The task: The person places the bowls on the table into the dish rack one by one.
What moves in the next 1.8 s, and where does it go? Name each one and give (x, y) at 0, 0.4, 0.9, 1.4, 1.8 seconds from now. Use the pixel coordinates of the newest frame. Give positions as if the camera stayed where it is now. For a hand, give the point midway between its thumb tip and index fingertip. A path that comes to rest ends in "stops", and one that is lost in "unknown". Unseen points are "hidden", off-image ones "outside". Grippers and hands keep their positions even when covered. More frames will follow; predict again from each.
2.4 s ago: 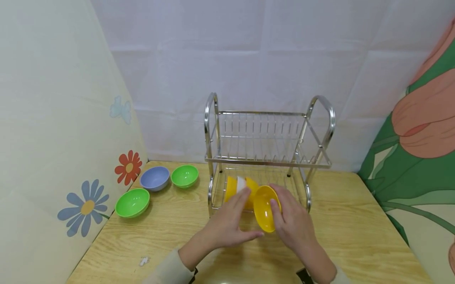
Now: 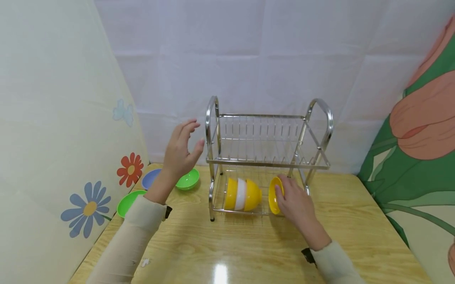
yellow plastic bowl: (278, 196) (273, 196) (268, 196) (264, 196) (262, 194)
left hand: (201, 132) (213, 115) (221, 107) stops
right hand: (280, 182) (275, 181) (269, 179) (264, 180) (262, 180)

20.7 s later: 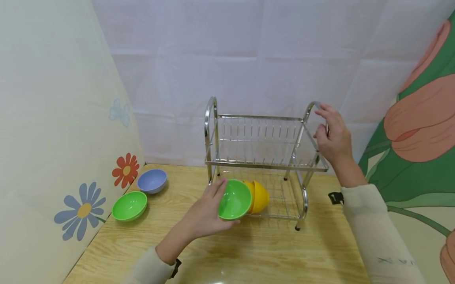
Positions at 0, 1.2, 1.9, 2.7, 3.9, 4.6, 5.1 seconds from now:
small green plastic bowl: (234, 200) (249, 204) (254, 208) (260, 210) (268, 216) (283, 207) (289, 201)
left hand: (234, 202) (250, 207) (255, 210) (262, 213) (262, 216) (236, 202) (212, 186)
right hand: (325, 117) (320, 174) (275, 195) (270, 199) (273, 199) (286, 189) (290, 183)

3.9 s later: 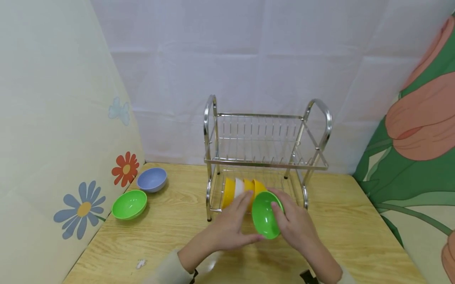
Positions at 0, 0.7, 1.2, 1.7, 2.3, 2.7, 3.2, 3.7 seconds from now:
small green plastic bowl: (268, 215) (282, 206) (289, 200) (286, 198) (280, 197) (277, 197) (275, 197) (271, 196)
left hand: (262, 215) (236, 201) (212, 185) (196, 156) (200, 130) (211, 115) (219, 107) (220, 104)
right hand: (273, 197) (286, 188) (290, 182) (287, 182) (280, 183) (278, 182) (274, 181) (270, 181)

